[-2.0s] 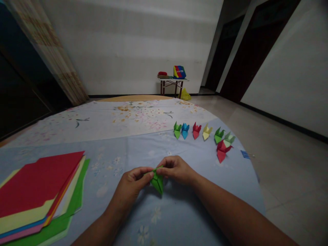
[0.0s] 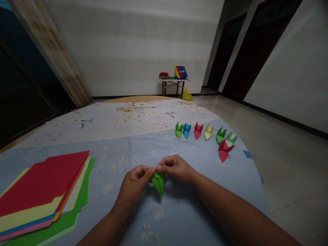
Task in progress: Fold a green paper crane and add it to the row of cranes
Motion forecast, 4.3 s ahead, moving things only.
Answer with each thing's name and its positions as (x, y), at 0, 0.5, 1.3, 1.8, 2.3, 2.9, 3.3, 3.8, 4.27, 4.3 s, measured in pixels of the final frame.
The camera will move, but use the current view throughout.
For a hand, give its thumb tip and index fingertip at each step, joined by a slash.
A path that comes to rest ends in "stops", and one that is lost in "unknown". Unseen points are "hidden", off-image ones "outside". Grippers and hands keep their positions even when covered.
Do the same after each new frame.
green folded origami paper: (158, 182) (159, 178) (155, 176) (158, 174) (156, 176) (156, 174) (156, 175) (152, 174) (150, 171) (150, 171)
left hand: (156, 168)/(156, 174) (154, 166)/(155, 171) (156, 168)/(159, 170) (156, 170)/(155, 161) (158, 171)/(155, 166) (153, 170)/(154, 162) (154, 167)/(155, 164) (151, 165)/(151, 166) (146, 162)/(147, 164) (146, 161)/(147, 164)
right hand: (158, 169)/(158, 172) (161, 165)/(159, 170) (159, 169)/(155, 158) (161, 163)/(159, 163) (159, 163)/(159, 167) (161, 160)/(161, 163) (160, 163)/(160, 161) (156, 169)/(160, 161) (162, 168)/(155, 166) (162, 169)/(155, 167)

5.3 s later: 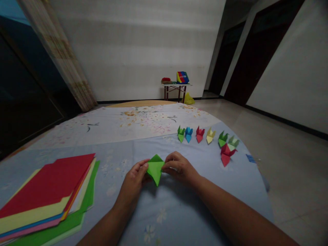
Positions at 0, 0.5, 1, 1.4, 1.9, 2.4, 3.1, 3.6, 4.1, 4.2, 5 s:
green folded origami paper: (156, 169) (156, 169) (159, 169) (157, 176) (156, 175) (156, 179) (160, 176) (157, 177) stops
left hand: (150, 164)/(152, 161) (151, 165)/(151, 160) (156, 171)/(153, 159) (153, 177)/(155, 161) (155, 169)/(153, 169) (155, 171)/(154, 170) (160, 172)/(161, 168) (159, 172)/(160, 170) (159, 171)/(161, 170) (160, 172)/(163, 171) (155, 173)/(158, 175)
right hand: (163, 172)/(161, 171) (163, 174)/(164, 171) (167, 159)/(169, 162) (164, 163)/(167, 166) (161, 170)/(162, 166) (160, 170)/(160, 170) (162, 164)/(162, 168) (162, 165)/(160, 168) (161, 165)/(161, 173) (161, 166)/(161, 174) (161, 163)/(164, 172)

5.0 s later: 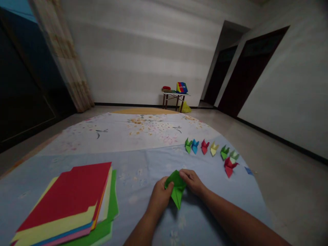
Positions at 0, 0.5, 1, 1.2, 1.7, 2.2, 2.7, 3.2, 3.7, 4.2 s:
green folded origami paper: (176, 188) (174, 183) (175, 183) (177, 176) (176, 175) (178, 175) (178, 177) (179, 178) (180, 179) (182, 181)
left hand: (175, 182)/(177, 184) (173, 177)/(173, 177) (177, 176)/(174, 175) (179, 171)/(177, 171) (178, 168)/(176, 168) (179, 169)/(178, 168) (183, 175)/(179, 167) (183, 178)/(179, 164) (185, 180)/(181, 166) (186, 182)/(182, 166)
right hand: (180, 173)/(181, 182) (185, 167)/(179, 177) (182, 170)/(179, 176) (184, 167)/(180, 173) (183, 170)/(180, 169) (182, 174)/(180, 170) (183, 170)/(181, 169) (182, 168)/(182, 170) stops

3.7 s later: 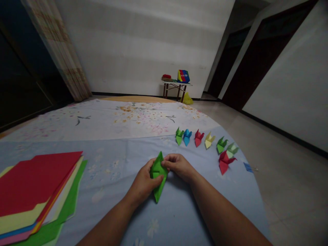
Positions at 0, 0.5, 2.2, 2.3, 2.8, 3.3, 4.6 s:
right hand: (161, 163)/(163, 165) (163, 161)/(164, 163) (164, 159)/(166, 161) (163, 159)/(165, 162) (166, 160)/(163, 162) (169, 158)/(166, 158) (167, 155)/(166, 155)

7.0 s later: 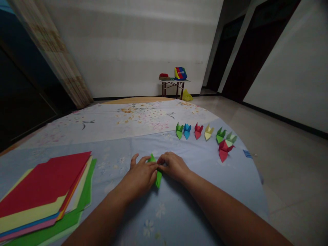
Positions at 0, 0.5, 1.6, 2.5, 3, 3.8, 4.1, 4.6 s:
green folded origami paper: (156, 172) (155, 173) (156, 170) (154, 171) (155, 175) (157, 164) (157, 164) (156, 162)
left hand: (156, 173)/(163, 172) (156, 174)/(164, 174) (158, 178)/(163, 170) (148, 162)/(152, 161) (150, 170)/(148, 172) (157, 161)/(157, 158) stops
right hand: (158, 168)/(158, 164) (164, 177)/(158, 176) (160, 165)/(154, 163) (159, 168)/(158, 164) (157, 169)/(157, 164) (157, 155)/(161, 152) (157, 156)/(160, 151) (155, 157)/(159, 161)

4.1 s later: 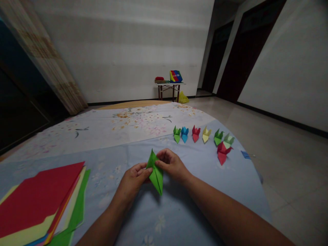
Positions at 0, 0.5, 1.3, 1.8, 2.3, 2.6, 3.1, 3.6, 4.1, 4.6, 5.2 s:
green folded origami paper: (155, 172) (153, 170) (156, 173) (153, 178) (153, 181) stops
left hand: (155, 169)/(155, 165) (153, 167)/(153, 165) (154, 169)/(154, 168) (149, 164)/(150, 164) (146, 162)/(147, 165) (145, 162)/(143, 162) (139, 158)/(143, 164) (143, 162)/(143, 163) (141, 161)/(142, 166) (143, 163)/(144, 164) (143, 163)/(144, 164)
right hand: (155, 163)/(158, 158) (153, 165)/(157, 168) (152, 169)/(155, 173) (153, 178)/(155, 179) (152, 181)/(155, 182) (151, 183)/(153, 183) stops

